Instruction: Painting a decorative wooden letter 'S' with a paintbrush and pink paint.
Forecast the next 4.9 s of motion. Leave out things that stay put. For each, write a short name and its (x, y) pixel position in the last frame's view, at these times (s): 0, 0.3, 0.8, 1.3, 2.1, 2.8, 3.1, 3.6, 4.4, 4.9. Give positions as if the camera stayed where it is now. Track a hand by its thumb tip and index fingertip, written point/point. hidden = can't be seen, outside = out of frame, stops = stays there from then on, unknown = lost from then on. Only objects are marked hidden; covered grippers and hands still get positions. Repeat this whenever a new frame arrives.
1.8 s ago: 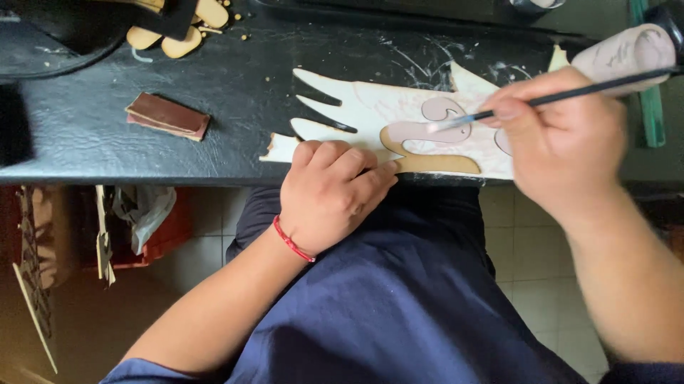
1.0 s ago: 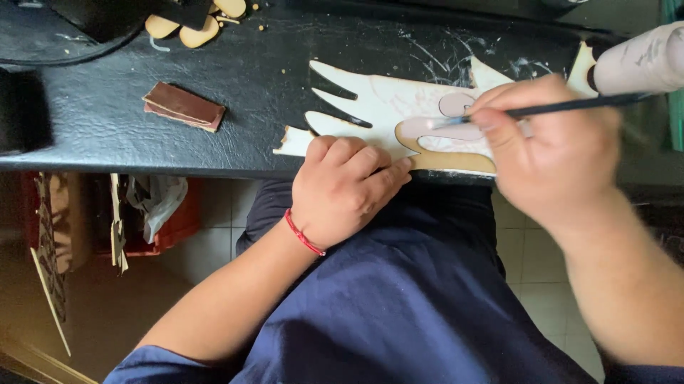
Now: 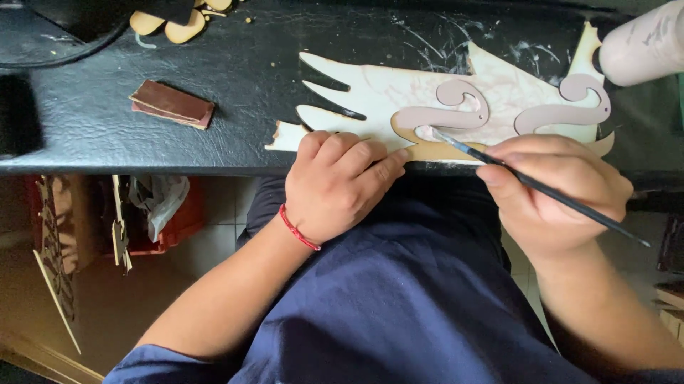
black-handled paintbrush: (534, 185) (529, 174) (541, 152) (524, 154) (496, 189) (450, 197) (451, 195) (541, 185) (533, 126) (520, 128)
right hand: (482, 163)/(505, 157) (468, 151)/(491, 146) (482, 125)/(497, 135) (480, 137)/(493, 135) (470, 172)/(478, 172) (443, 190)/(441, 197) (443, 188)/(444, 196) (498, 163)/(506, 162) (485, 109)/(493, 118) (461, 121)/(458, 122)

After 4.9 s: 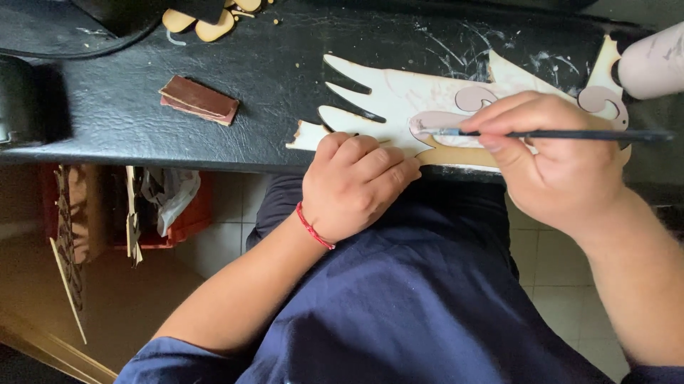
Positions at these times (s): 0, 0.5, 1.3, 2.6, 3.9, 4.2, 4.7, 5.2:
black-handled paintbrush: (545, 134) (563, 141) (570, 141) (565, 67) (558, 42) (580, 145) (555, 171) (564, 167)
right hand: (485, 125)/(482, 126) (498, 132)/(496, 139) (497, 134)/(497, 137) (493, 82)/(491, 96) (512, 40)/(526, 52) (561, 142)/(558, 136) (533, 165)/(549, 165) (562, 165)/(583, 159)

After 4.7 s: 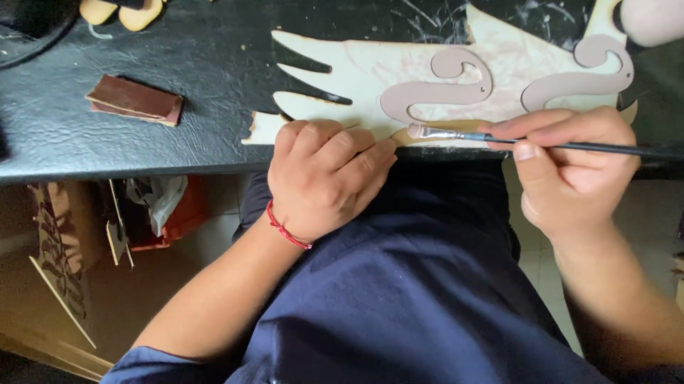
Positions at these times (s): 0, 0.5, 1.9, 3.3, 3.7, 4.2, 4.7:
black-handled paintbrush: (545, 144) (555, 140) (537, 206) (559, 129) (544, 160) (532, 155) (525, 173)
left hand: (394, 150)/(390, 141) (388, 153)/(393, 141) (388, 158)/(384, 155) (386, 152)/(382, 149) (385, 152)/(385, 150) (384, 150)/(386, 149) (388, 145)/(368, 157)
right hand: (520, 139)/(538, 137) (552, 138)/(577, 128) (485, 182)/(493, 173) (515, 115)/(526, 121) (502, 139)/(511, 144) (492, 135)/(497, 145) (456, 144)/(477, 142)

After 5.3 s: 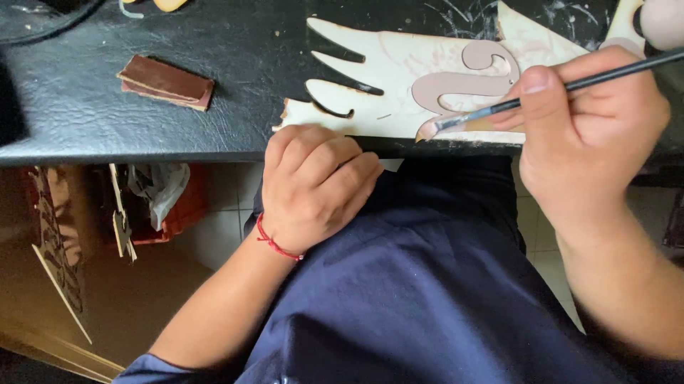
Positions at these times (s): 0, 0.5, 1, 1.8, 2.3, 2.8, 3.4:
black-handled paintbrush: (556, 91) (533, 201) (542, 195) (550, 237) (543, 239) (543, 240) (591, 170)
left hand: (380, 164)/(373, 159) (363, 152)/(366, 146) (360, 154)/(365, 146) (362, 155)/(367, 146) (363, 151)/(368, 145) stops
right hand: (529, 61)/(542, 91) (463, 157)/(485, 164) (485, 164)/(497, 161) (499, 212)/(523, 198) (496, 215)/(513, 203) (496, 210)/(507, 202) (570, 157)/(614, 116)

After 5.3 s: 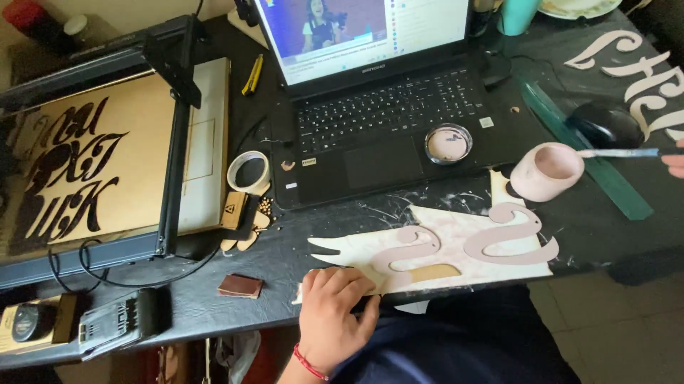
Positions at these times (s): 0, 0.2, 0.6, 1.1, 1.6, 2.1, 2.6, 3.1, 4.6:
black-handled paintbrush: hidden (664, 146) (679, 130) (639, 136) outside (500, 254) (487, 251) (480, 252) (475, 245)

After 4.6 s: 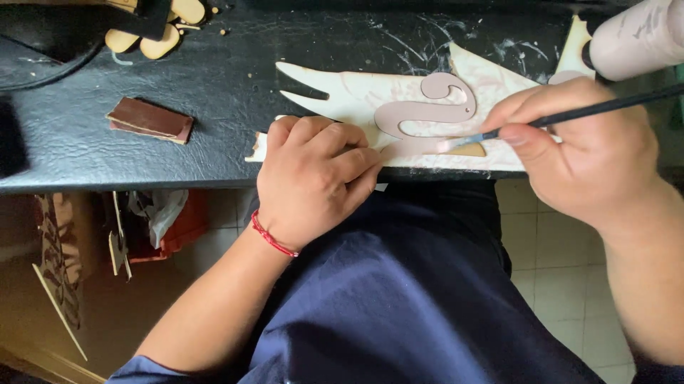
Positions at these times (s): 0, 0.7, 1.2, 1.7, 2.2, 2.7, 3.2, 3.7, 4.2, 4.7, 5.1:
black-handled paintbrush: (561, 116) (568, 132) (567, 150) (582, 134) (614, 124) (504, 83) (567, 95) (587, 132) (573, 129) (549, 165) (547, 196)
right hand: (502, 120)/(501, 120) (503, 131)/(504, 128) (509, 152)/(525, 143) (511, 140)/(521, 133) (549, 125)/(536, 128) (478, 104)/(486, 95) (492, 104)/(505, 105) (512, 130)/(526, 127) (510, 129)/(527, 125) (555, 154)/(567, 176) (542, 177)/(544, 199)

